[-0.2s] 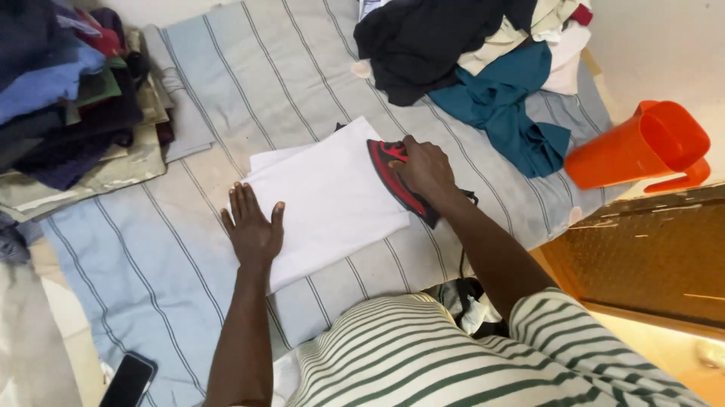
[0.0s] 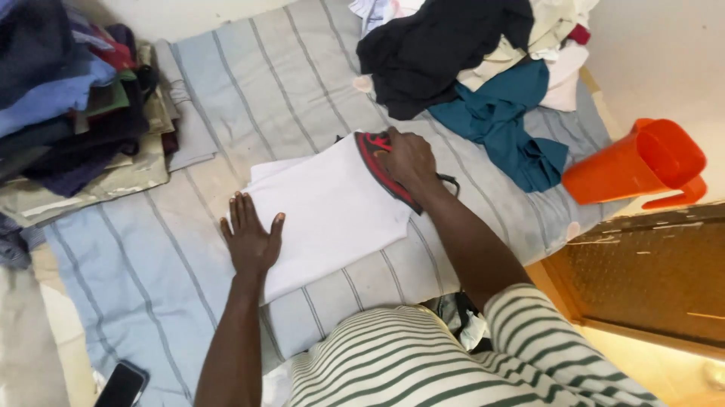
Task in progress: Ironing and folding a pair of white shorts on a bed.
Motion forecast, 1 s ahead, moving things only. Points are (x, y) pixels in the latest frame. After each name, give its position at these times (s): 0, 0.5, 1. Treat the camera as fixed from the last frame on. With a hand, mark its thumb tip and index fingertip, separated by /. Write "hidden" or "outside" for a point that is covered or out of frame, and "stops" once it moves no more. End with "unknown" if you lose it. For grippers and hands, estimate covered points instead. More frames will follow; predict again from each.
red and black iron: (385, 167) (441, 181) (510, 181)
left hand: (279, 216)/(240, 195) (244, 332)/(249, 331) (239, 311)/(250, 312)
right hand: (372, 152)/(387, 134) (436, 174)/(452, 154) (511, 180)/(533, 167)

